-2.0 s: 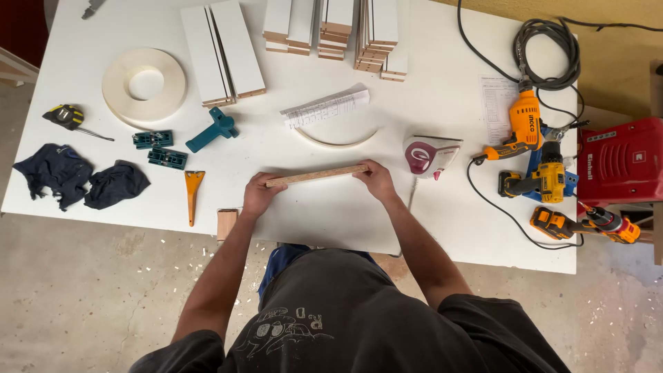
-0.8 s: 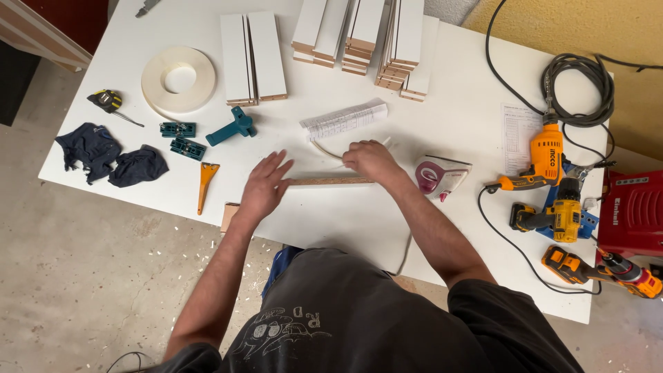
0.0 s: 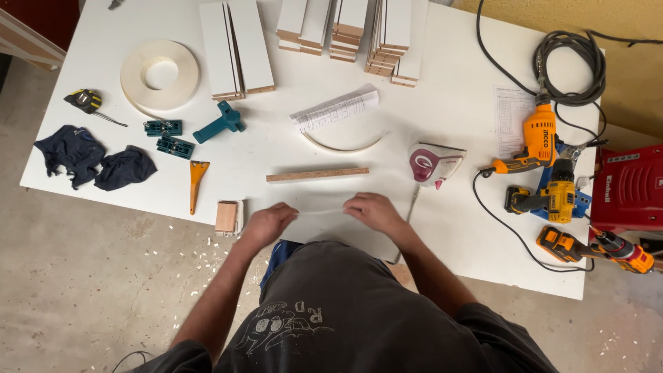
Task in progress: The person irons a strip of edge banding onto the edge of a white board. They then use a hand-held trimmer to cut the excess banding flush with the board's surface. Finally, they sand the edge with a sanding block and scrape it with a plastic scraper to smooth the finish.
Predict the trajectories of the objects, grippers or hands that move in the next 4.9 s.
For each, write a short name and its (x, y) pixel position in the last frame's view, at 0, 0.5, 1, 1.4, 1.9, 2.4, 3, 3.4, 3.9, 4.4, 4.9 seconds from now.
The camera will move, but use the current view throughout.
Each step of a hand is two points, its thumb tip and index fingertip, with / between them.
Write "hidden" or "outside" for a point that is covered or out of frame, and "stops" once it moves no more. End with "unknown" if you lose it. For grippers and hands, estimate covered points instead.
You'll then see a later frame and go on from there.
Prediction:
white board with chipboard edge: (317, 175) (317, 175) (317, 179) (316, 178) (315, 176) (330, 172) (320, 177) (324, 179) stops
white edge banding strip: (321, 212) (318, 173) (317, 174) (317, 173) (315, 171) (330, 169) (320, 174) (295, 177) (264, 181) stops
folded printed paper sheet: (335, 109) (335, 109) (335, 109) (335, 109) (335, 109) (342, 101) (333, 157) (333, 173) (339, 173) (338, 173) (333, 175)
white and purple clothes iron: (434, 165) (434, 165) (434, 165) (434, 165) (434, 165) (434, 165) (434, 165) (434, 165) (434, 165) (432, 164) (376, 167)
left hand: (295, 217)/(296, 214) (270, 179)/(270, 173) (269, 177)/(268, 173) (271, 176)/(267, 173) (271, 176)/(267, 174) (323, 116)/(327, 102) (300, 167)/(301, 158) (298, 182)/(303, 176) (312, 179)/(315, 179) stops
right hand: (345, 211)/(343, 208) (364, 168)/(363, 164) (364, 167)/(364, 165) (364, 165)/(363, 163) (364, 165)/(363, 162) (362, 165)/(361, 162) (362, 166)/(363, 163) (362, 167)/(363, 162) (371, 168)/(368, 163) (414, 174)/(425, 176) (372, 164)/(392, 164)

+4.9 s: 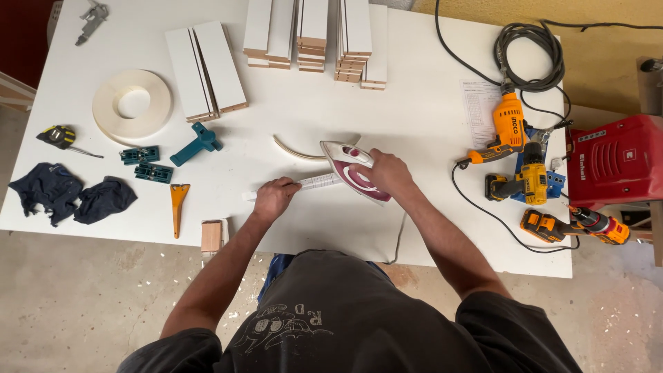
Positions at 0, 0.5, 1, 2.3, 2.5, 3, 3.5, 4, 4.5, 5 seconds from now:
white board with chipboard edge: (311, 186) (306, 188) (274, 195) (291, 194) (289, 194) (264, 199) (253, 203) (243, 207) (312, 178) (242, 205)
folded printed paper sheet: (316, 182) (309, 183) (267, 194) (292, 189) (288, 189) (261, 195) (245, 198) (239, 205) (314, 177) (237, 202)
white and purple clothes iron: (354, 170) (341, 173) (302, 182) (346, 173) (338, 175) (292, 185) (273, 191) (252, 197) (240, 200) (263, 194)
sandpaper piece with printed back: (225, 233) (225, 233) (225, 233) (225, 233) (225, 233) (225, 233) (225, 233) (220, 232) (214, 231) (208, 229)
left hand: (296, 187)/(298, 190) (295, 188)/(299, 189) (238, 192)/(230, 189) (253, 194)/(238, 193) (252, 194)/(237, 194) (258, 205)/(250, 205) (249, 204)/(249, 206) (249, 216)/(249, 202) (251, 216)/(253, 205) (238, 233)/(240, 226)
right hand: (350, 167)/(370, 165) (336, 170)/(353, 163) (294, 182)/(314, 172) (341, 169)/(361, 162) (330, 170)/(349, 164) (284, 182)/(303, 175) (264, 187)/(282, 178) (241, 194)/(261, 183) (230, 197)/(250, 186) (254, 191)/(274, 181)

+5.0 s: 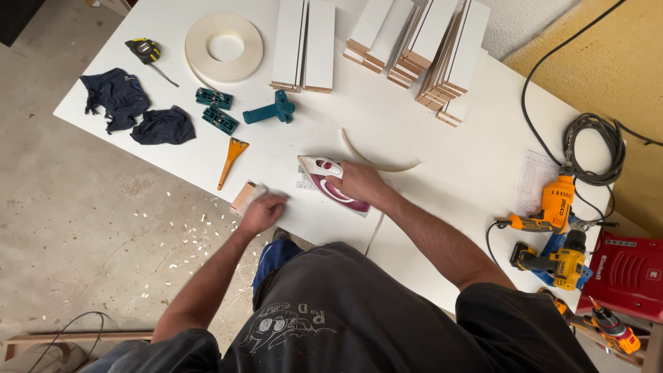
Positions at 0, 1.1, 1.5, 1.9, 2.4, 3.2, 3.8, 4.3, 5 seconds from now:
white board with chipboard edge: (309, 184) (376, 187) (304, 186) (327, 190) (355, 192) (352, 192) (350, 191) (338, 190) (314, 186)
folded printed paper sheet: (306, 180) (377, 186) (300, 185) (325, 187) (356, 189) (356, 188) (359, 188) (337, 186) (311, 182)
white and purple clothes iron: (333, 182) (306, 182) (325, 184) (356, 188) (396, 194) (399, 193) (412, 197) (380, 191) (344, 186)
small wooden block: (243, 197) (233, 186) stops
left hand: (284, 207)/(288, 201) (292, 197)/(299, 187) (297, 189)/(299, 188) (317, 189)/(316, 193) (337, 183)/(333, 196) (336, 182)/(335, 196) (333, 181)/(333, 195) (329, 191)/(326, 193) (303, 185)/(301, 189)
right hand: (328, 176)/(345, 174) (300, 178)/(316, 172) (321, 180)/(336, 176) (351, 183)/(365, 181) (392, 188)/(404, 187) (397, 190)/(408, 186) (408, 193)/(421, 191) (375, 187)/(387, 185) (340, 180)/(354, 178)

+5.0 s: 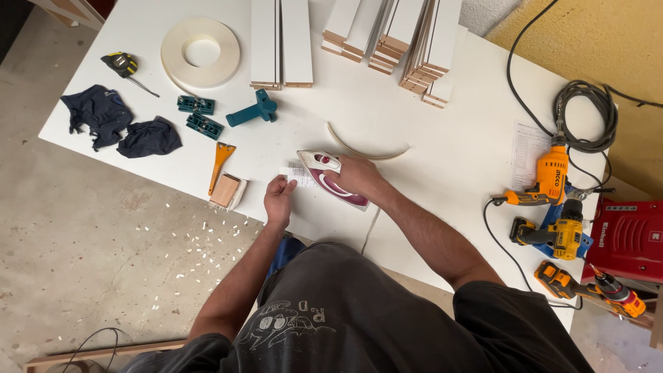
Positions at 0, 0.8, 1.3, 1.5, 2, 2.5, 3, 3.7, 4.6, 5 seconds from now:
white board with chipboard edge: (305, 181) (365, 176) (333, 176) (333, 176) (333, 176) (333, 176) (333, 176) (330, 178) (341, 180) (321, 178)
white edge banding strip: (286, 172) (315, 173) (333, 174) (333, 174) (333, 174) (333, 174) (333, 174) (330, 176) (346, 179) (315, 175)
folded printed paper sheet: (300, 177) (365, 175) (316, 162) (296, 107) (304, 117) stops
white and purple clothes iron: (331, 177) (290, 173) (404, 174) (456, 172) (455, 174) (447, 179) stops
small wooden block: (225, 190) (225, 190) (225, 190) (226, 188) (230, 185) (234, 181) (353, 200) (378, 176) (284, 174) (333, 178)
left hand: (293, 181)/(291, 185) (275, 189)/(279, 181) (269, 154)/(266, 151) (257, 109)/(252, 110) (236, 152)/(236, 150) (233, 185)/(225, 176) (343, 211)/(337, 181) (296, 179)/(292, 170) (290, 180)/(284, 177) (292, 178)/(287, 171)
right hand: (326, 171)/(341, 168) (280, 169)/(298, 162) (403, 185)/(423, 188) (452, 187)/(468, 192) (444, 188)/(455, 197) (443, 205)/(448, 209) (338, 218)/(341, 182) (374, 187)/(375, 168) (285, 182)/(284, 163) (333, 187)/(335, 168)

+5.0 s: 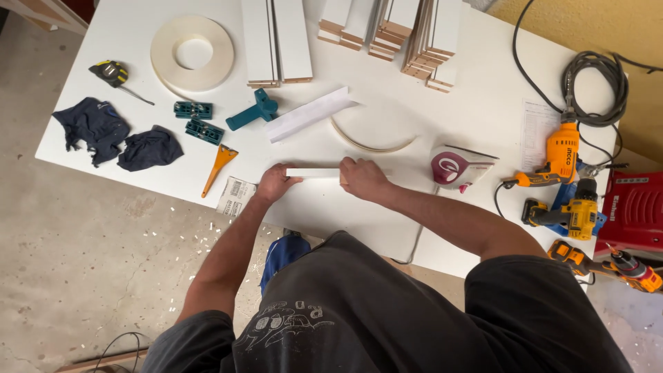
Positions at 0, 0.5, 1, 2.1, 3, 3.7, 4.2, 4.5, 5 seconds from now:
white board with chipboard edge: (329, 174) (338, 173) (333, 175) (314, 176) (332, 168) (305, 155) (375, 185) (366, 189) (311, 267)
white edge banding strip: (323, 172) (339, 171) (330, 173) (307, 174) (333, 159) hidden hidden hidden hidden
small wooden block: (344, 176) (401, 174) (360, 175) (319, 179) hidden hidden (309, 179) stops
teal edge banding end cutter: (255, 110) (255, 110) (255, 110) (255, 110) (255, 110) (255, 110) (261, 104) (237, 133) (252, 288)
left hand: (302, 179)/(295, 171) (304, 178)/(297, 169) (301, 180)/(294, 171) (302, 180)/(295, 174) (298, 180)/(290, 182) (287, 217)/(284, 202) (256, 114)/(248, 103) (257, 124)/(252, 127) (234, 297)/(257, 249)
right hand: (344, 185)/(345, 165) (400, 185)/(409, 166) (359, 184)/(362, 166) (318, 186)/(321, 169) (378, 220)/(381, 201) (322, 141)/(321, 139) (390, 175)/(389, 167) (380, 181)/(377, 174) (312, 266)/(309, 264)

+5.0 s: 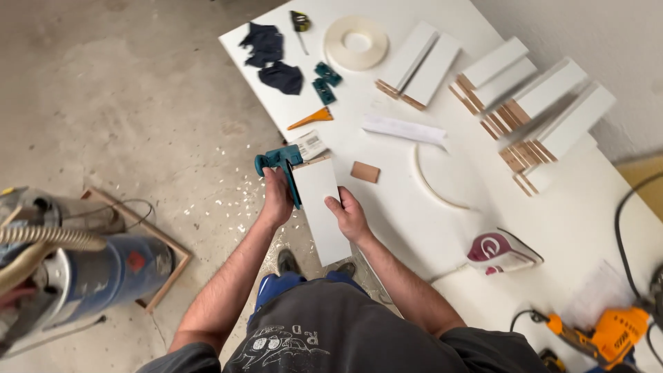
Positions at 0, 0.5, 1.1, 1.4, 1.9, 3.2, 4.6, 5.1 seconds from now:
white board with chipboard edge: (322, 209) (252, 239) (162, 303) (169, 276) (232, 227) (179, 254) (295, 204) (376, 197)
teal edge banding end cutter: (281, 166) (214, 193) (180, 246) (163, 215) (156, 205) (161, 184) (170, 188) (273, 119)
left hand: (265, 164)/(302, 154) (247, 200)/(235, 190) (205, 264)/(206, 256) (190, 231)/(188, 223) (140, 178)/(184, 197) (197, 214)/(193, 204) (155, 183)/(164, 170) (274, 137)/(270, 133)
right hand: (328, 195)/(326, 194) (241, 230)/(247, 232) (181, 280)/(149, 235) (181, 252)/(169, 203) (226, 244)/(237, 238) (208, 230)/(204, 209) (293, 209)/(297, 193) (385, 185)/(380, 176)

